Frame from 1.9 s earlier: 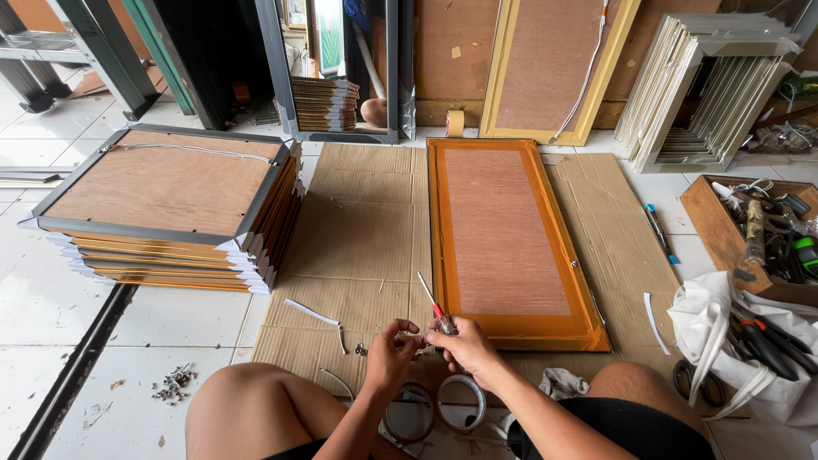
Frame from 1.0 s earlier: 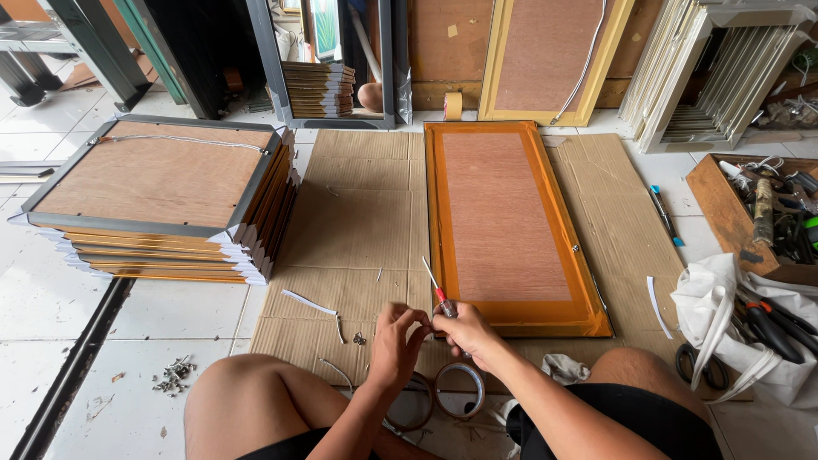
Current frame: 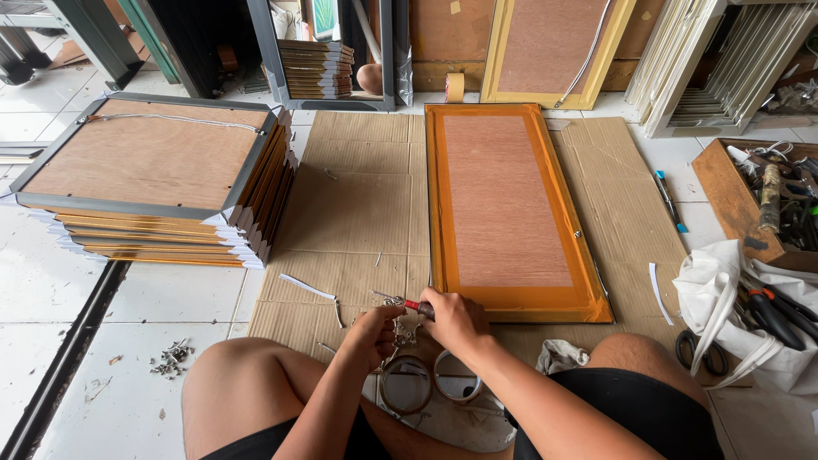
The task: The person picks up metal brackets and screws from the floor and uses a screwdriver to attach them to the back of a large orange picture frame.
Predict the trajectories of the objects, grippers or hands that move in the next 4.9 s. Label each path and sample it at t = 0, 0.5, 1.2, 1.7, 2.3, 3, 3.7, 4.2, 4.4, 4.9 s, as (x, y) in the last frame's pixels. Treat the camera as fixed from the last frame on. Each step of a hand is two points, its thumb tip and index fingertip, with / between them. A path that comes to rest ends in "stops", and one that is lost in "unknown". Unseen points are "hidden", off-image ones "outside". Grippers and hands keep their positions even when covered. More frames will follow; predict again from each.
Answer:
red-handled screwdriver: (410, 304) (426, 280) (411, 295) (409, 294) (414, 290) (420, 285) (422, 286) stops
left hand: (405, 310)/(394, 318) (406, 310)/(402, 315) (407, 306)/(392, 316) (405, 304)/(393, 314) (408, 307)/(406, 308) (407, 299)/(405, 299) (417, 297)/(416, 301) (407, 301)/(403, 291) (408, 304)/(400, 294) (408, 301)/(406, 291)
right hand: (424, 318)/(420, 308) (426, 301)/(429, 297) (406, 315)/(411, 314) (407, 314)/(410, 306) (411, 314)/(411, 308) (411, 308)/(416, 307) (415, 305)/(420, 310) (416, 299)/(421, 299) stops

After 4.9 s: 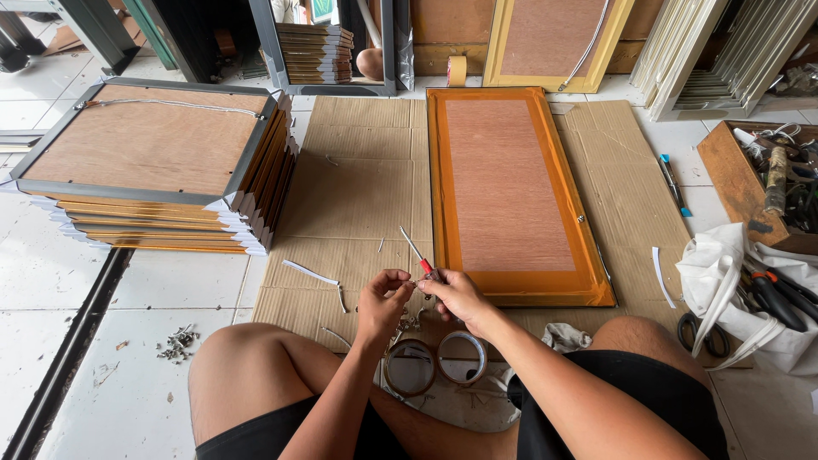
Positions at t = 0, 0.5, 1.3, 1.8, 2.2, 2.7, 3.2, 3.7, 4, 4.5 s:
red-handled screwdriver: (426, 266) (427, 272) (445, 260) (442, 261) (431, 264) stops
left hand: (409, 287)/(407, 277) (405, 304)/(401, 289) (423, 298)/(427, 288) (424, 292)/(421, 291) (415, 285)/(414, 291) (420, 292)/(421, 297) (416, 291)/(414, 284) (414, 294)/(418, 289) (417, 296)/(420, 288) (420, 298)/(420, 294)

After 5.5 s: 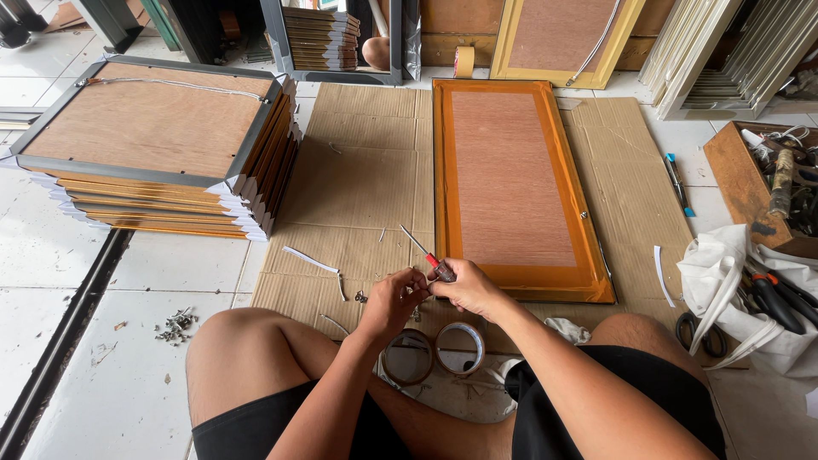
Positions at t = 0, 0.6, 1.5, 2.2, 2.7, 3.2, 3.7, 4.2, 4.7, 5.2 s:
red-handled screwdriver: (432, 261) (431, 261) (430, 264) (432, 266) (432, 266) (435, 255) (441, 242) (440, 247) (419, 260) (415, 250)
small metal hanger bracket: (426, 287) (425, 286) (427, 288) (428, 290) (427, 290) (431, 282) (425, 274) (416, 271) (415, 270) hidden
left hand: (427, 295)/(426, 291) (425, 294)/(423, 290) (429, 298)/(427, 293) (431, 300)/(428, 295) (431, 300)/(427, 294) (435, 293)/(431, 288) (423, 279)/(423, 275) (408, 274)/(407, 269) (387, 266)/(389, 260) (400, 277)/(399, 269)
right hand: (427, 290)/(430, 282) (426, 291)/(431, 282) (431, 293)/(431, 286) (433, 296)/(434, 286) (432, 296)/(432, 288) (428, 285)/(433, 279) (428, 274)/(432, 263) (421, 272)/(429, 265) (422, 277)/(426, 270) (413, 268)/(419, 262)

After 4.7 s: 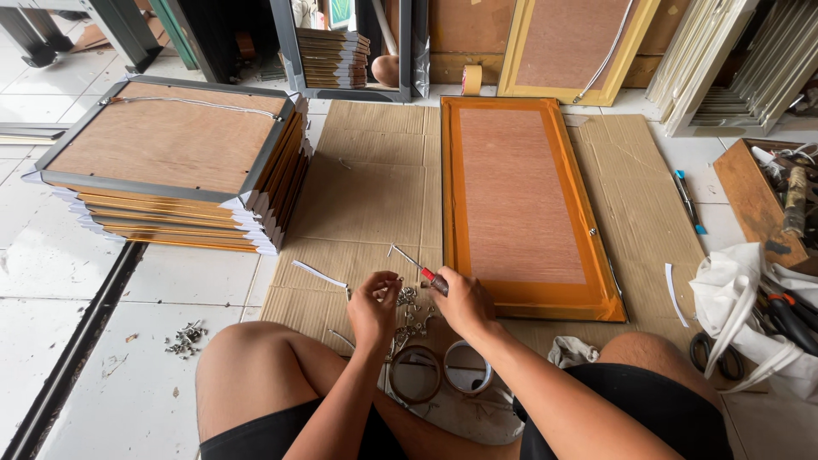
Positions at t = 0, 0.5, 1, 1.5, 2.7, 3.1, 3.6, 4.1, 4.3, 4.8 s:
red-handled screwdriver: (427, 275) (423, 265) (442, 256) (437, 270) (444, 259) (440, 257) (438, 258) (433, 267) (430, 268) (435, 264)
left hand: (395, 280)/(397, 275) (408, 292)/(407, 283) (413, 289)/(413, 285) (416, 286)/(416, 283) (413, 289)/(410, 287) (414, 284)/(415, 282) (420, 286)/(413, 283) (415, 296)/(405, 280) (413, 297)/(396, 280) (415, 294)/(398, 273)
right hand: (430, 292)/(434, 285) (421, 283)/(426, 276) (427, 275)/(428, 270) (423, 289)/(425, 283) (418, 285)/(429, 273) (418, 285)/(429, 273) (421, 285)/(429, 271) (420, 296)/(423, 280) (420, 296)/(422, 280) (424, 290)/(427, 279)

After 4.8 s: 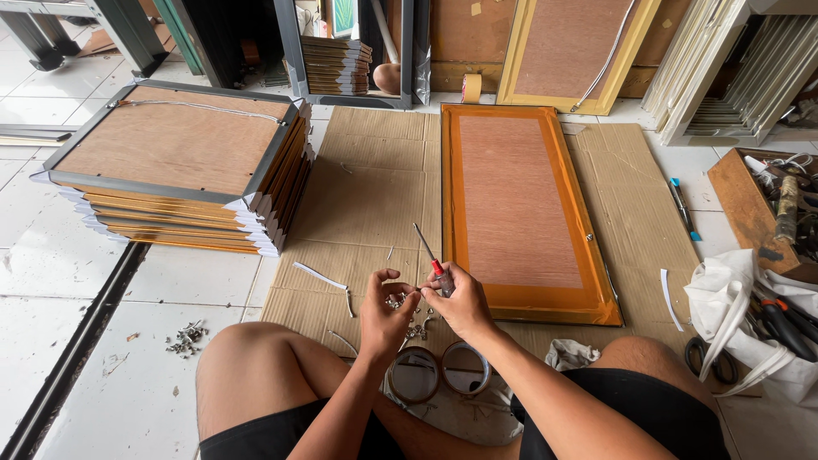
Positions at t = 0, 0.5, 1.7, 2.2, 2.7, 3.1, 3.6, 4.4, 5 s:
red-handled screwdriver: (436, 267) (440, 265) (425, 275) (426, 275) (436, 266) (436, 268) (412, 291) (406, 283) (426, 279)
left hand: (415, 296)/(399, 276) (414, 292)/(390, 280) (407, 306)/(392, 292) (413, 303)/(393, 293) (407, 299)/(384, 291) (414, 302)/(392, 292) (392, 298)/(369, 292) (385, 301)/(363, 291) (413, 305)/(400, 288)
right hand: (425, 293)/(428, 282) (425, 292)/(432, 283) (423, 301)/(425, 292) (421, 301)/(421, 291) (423, 295)/(429, 288) (426, 294)/(430, 286) (415, 311)/(421, 300) (414, 307)/(416, 305) (425, 312)/(432, 304)

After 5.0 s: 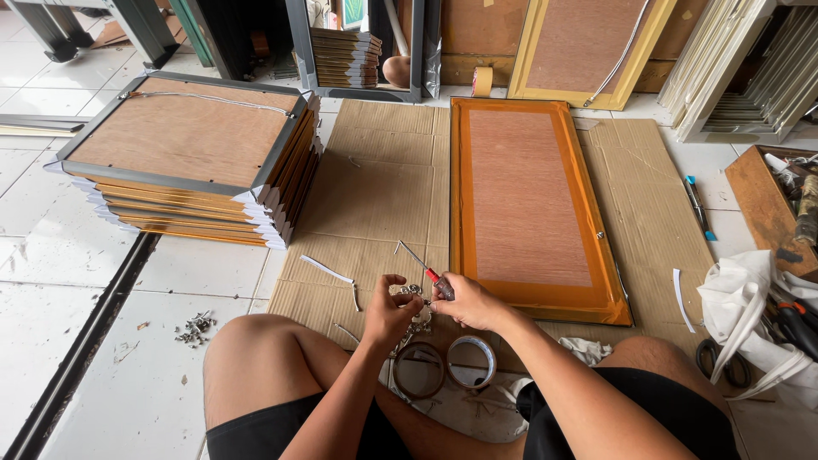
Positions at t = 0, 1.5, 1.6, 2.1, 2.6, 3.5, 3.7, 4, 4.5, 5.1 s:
red-handled screwdriver: (432, 275) (434, 281) (434, 281) (433, 282) (438, 279) (437, 273) (441, 269) (446, 263) (432, 269) (288, 263)
small metal hanger bracket: (427, 303) (431, 311) (433, 312) (432, 309) (437, 308) (433, 303) (432, 301) (429, 293) (411, 292) hidden
left hand: (419, 301)/(406, 284) (426, 315)/(415, 291) (427, 318)/(417, 290) (427, 313)/(416, 288) (433, 317)/(420, 285) (423, 304)/(409, 285) (424, 303)/(406, 285) (432, 302)/(429, 295) (408, 287)/(410, 287) (170, 330)/(168, 325)
right hand: (430, 308)/(437, 301) (438, 312)/(438, 296) (437, 314)/(437, 297) (434, 319)/(435, 300) (439, 311)/(439, 296) (436, 308)/(440, 294) (435, 306)/(440, 291) (432, 297)/(442, 283) (414, 300)/(425, 291) (282, 284)/(296, 286)

